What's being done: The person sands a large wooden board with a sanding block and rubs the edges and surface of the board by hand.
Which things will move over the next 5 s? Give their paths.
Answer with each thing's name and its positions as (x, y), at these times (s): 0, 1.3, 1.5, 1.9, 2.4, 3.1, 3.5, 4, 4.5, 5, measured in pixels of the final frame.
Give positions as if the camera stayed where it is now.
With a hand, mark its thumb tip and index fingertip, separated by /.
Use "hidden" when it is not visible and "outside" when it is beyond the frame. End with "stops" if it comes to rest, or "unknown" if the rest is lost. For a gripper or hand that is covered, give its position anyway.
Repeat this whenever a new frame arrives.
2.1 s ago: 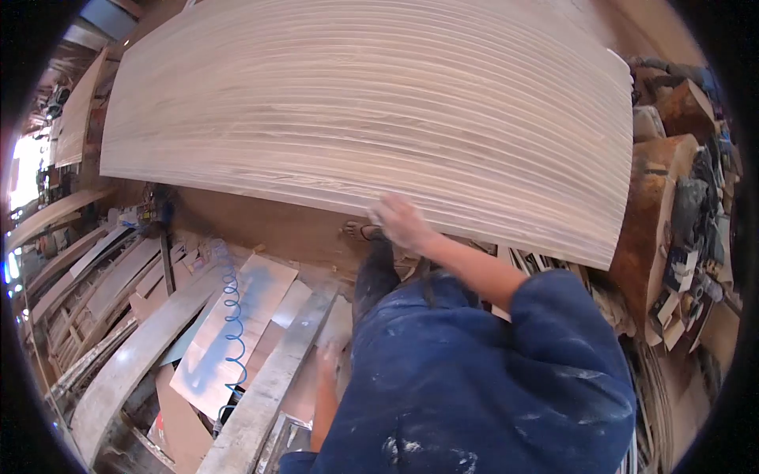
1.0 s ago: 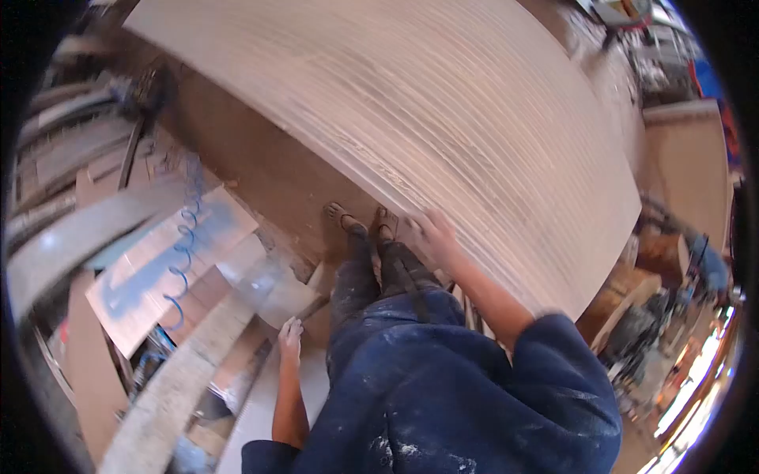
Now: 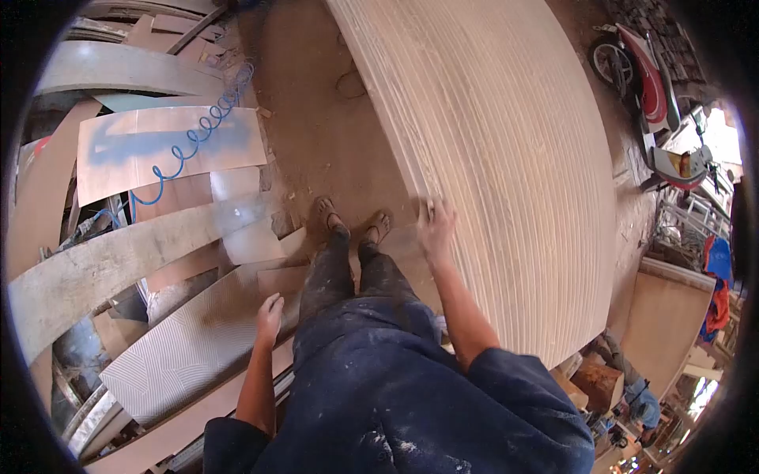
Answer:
small sanding block: (428, 207) (410, 175) (436, 252) (439, 262) (432, 246) (418, 190) (388, 96) (431, 249) (449, 280) (442, 278)
left hand: (281, 301)/(280, 296) (288, 293)/(287, 288) (281, 278)/(280, 275) (292, 241)/(292, 235) (315, 178)/(315, 173) (239, 170)/(242, 167) (247, 184)/(248, 181) (271, 222)/(271, 221) (278, 218)/(277, 213) (277, 223)/(277, 218)
right hand: (422, 203)/(425, 200) (413, 186)/(415, 178) (427, 248)/(432, 234) (439, 262)/(443, 249) (432, 250)/(438, 235) (413, 193)/(420, 179) (390, 103)/(387, 98) (429, 249)/(436, 241) (444, 279)/(451, 266) (440, 277)/(446, 263)

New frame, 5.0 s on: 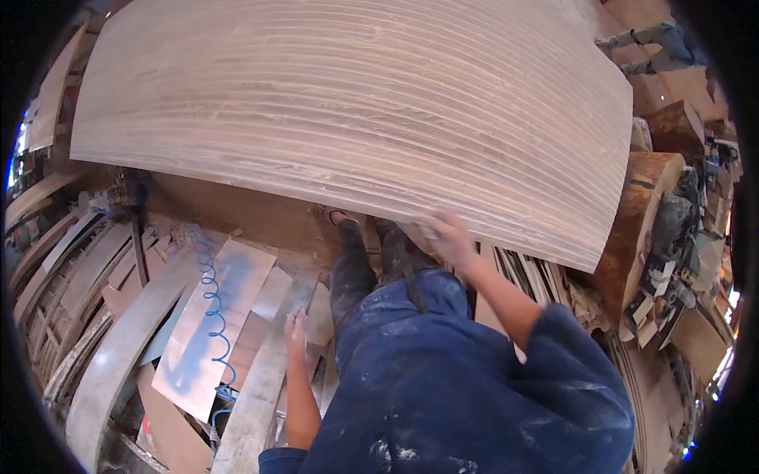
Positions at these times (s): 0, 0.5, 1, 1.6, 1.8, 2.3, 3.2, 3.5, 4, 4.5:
small sanding block: (428, 231) (507, 257) (499, 246) (453, 233) (410, 223) (354, 244) (474, 226) (390, 214) (227, 178) (242, 185)
left hand: (299, 312)/(298, 306) (395, 243)/(371, 209) (403, 245)/(410, 220) (298, 190)/(258, 178) (309, 191)/(258, 181) (315, 197)/(277, 188) (334, 228)/(342, 200) (225, 190)/(212, 169) (202, 173)/(181, 165) (193, 168)/(167, 163)
right hand: (427, 231)/(416, 218) (494, 252)/(497, 243) (496, 247)/(497, 233) (456, 238)/(451, 229) (418, 228)/(412, 217) (361, 248)/(349, 236) (470, 217)/(467, 206) (398, 218)/(391, 208) (236, 183)/(222, 176) (252, 186)/(238, 179)

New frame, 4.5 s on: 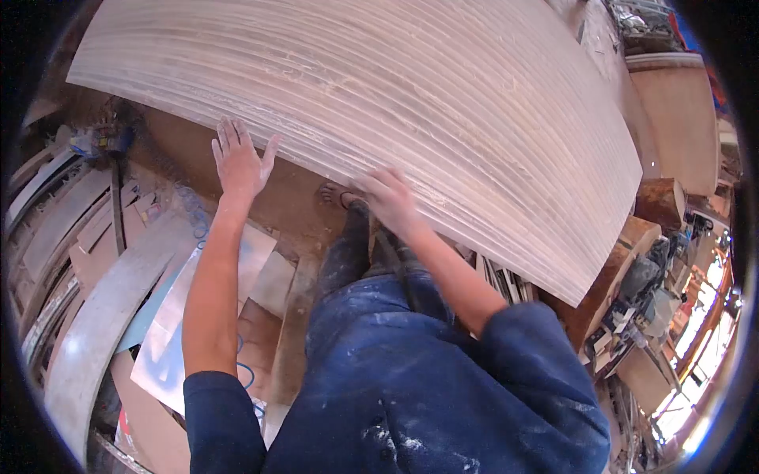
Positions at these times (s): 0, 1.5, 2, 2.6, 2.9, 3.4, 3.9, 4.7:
small sanding block: (359, 187) (406, 210) (394, 207) (330, 177) (294, 159) (269, 146) (169, 105) (238, 134)
left hand: (274, 140)/(232, 120) (255, 156)/(235, 122) (240, 169)/(236, 130) (230, 173)/(236, 133) (231, 168)/(232, 129) (197, 209)/(190, 191) (211, 254)/(212, 247) (200, 261)/(202, 258)
right hand: (369, 192)/(359, 180) (409, 215)/(400, 202) (391, 205)/(382, 197) (325, 177)/(318, 166) (298, 158)/(281, 150) (271, 144)/(258, 139) (170, 103)/(164, 101) (238, 132)/(227, 124)

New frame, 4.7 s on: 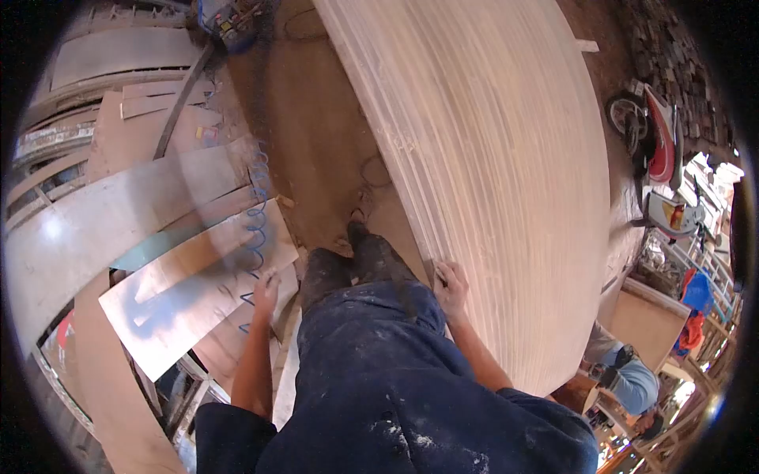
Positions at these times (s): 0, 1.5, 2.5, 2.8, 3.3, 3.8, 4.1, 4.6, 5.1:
small sanding block: (438, 274) (423, 233) (388, 150) (325, 6) outside outside outside (343, 13) (282, 80)
left hand: (275, 275)/(274, 269) (276, 310)/(277, 306) (207, 206)/(211, 208) (189, 184)/(194, 187) (180, 159)/(186, 167) (164, 80)/(169, 88) (203, 14)/(206, 16) outside (303, 30)/(333, 15)
right hand: (435, 267)/(435, 257) (426, 235)/(424, 224) (391, 150)/(384, 134) (327, 5)/outside outside outside outside (339, 19)/(343, 4) (283, 70)/(296, 75)

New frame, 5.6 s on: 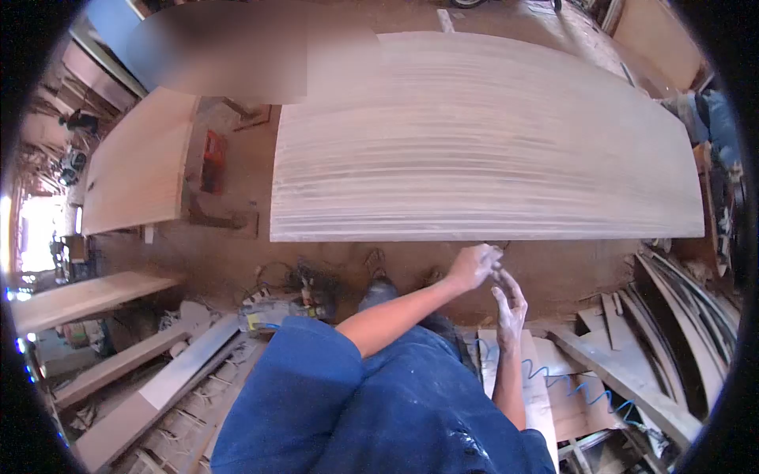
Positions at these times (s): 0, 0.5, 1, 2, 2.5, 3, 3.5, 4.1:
small sanding block: (496, 263) (368, 229) (367, 235) (434, 236) (477, 231) (490, 231) (481, 232) (520, 234)
left hand: (497, 255)/(497, 258) (368, 230)/(371, 225) (369, 237)/(369, 229) (431, 238)/(438, 234) (478, 235)/(481, 231) (495, 236)/(494, 230) (488, 236)/(488, 230) (527, 236)/(523, 230)
right hand: (496, 290)/(502, 270) (463, 320)/(467, 317) (416, 365)/(419, 364) (390, 381)/(389, 381) (434, 383)/(436, 382) (451, 391)/(452, 390) (430, 407)/(425, 406) (430, 412)/(423, 411)

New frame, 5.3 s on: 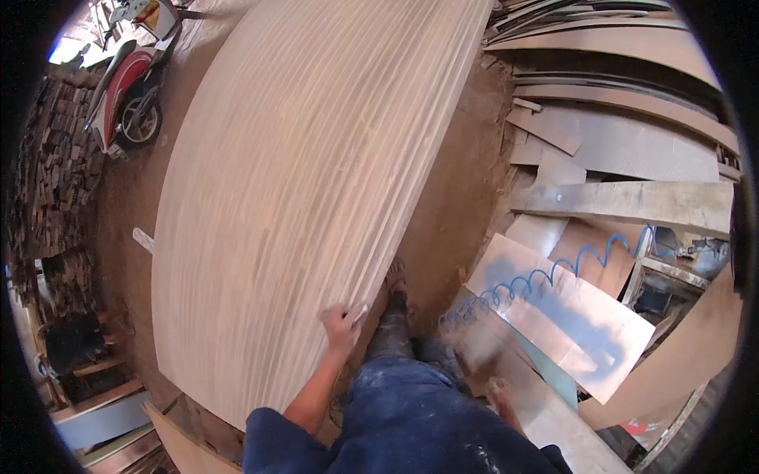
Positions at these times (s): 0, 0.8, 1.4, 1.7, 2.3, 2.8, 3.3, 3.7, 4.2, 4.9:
small sanding block: (358, 314) (370, 281) (373, 286) (439, 126) (418, 176) (457, 80) (477, 41) (474, 41) (476, 32) (457, 83)
left hand: (362, 309)/(365, 296) (375, 280)/(377, 265) (378, 276)/(380, 266) (441, 129)/(438, 126) (421, 174)/(422, 162) (463, 79)/(461, 73) (478, 41)/(479, 37) (473, 43)/(476, 34) (477, 37)/(476, 28) (457, 86)/(457, 73)
right hand: (490, 381)/(487, 381) (493, 379)/(491, 378) (492, 384)/(491, 382) (496, 365)/(494, 363) (498, 341)/(496, 341) (562, 232)/(557, 232) (561, 249)/(556, 251) (560, 217)/(557, 219) (569, 115)/(566, 119) (593, 141)/(590, 142)

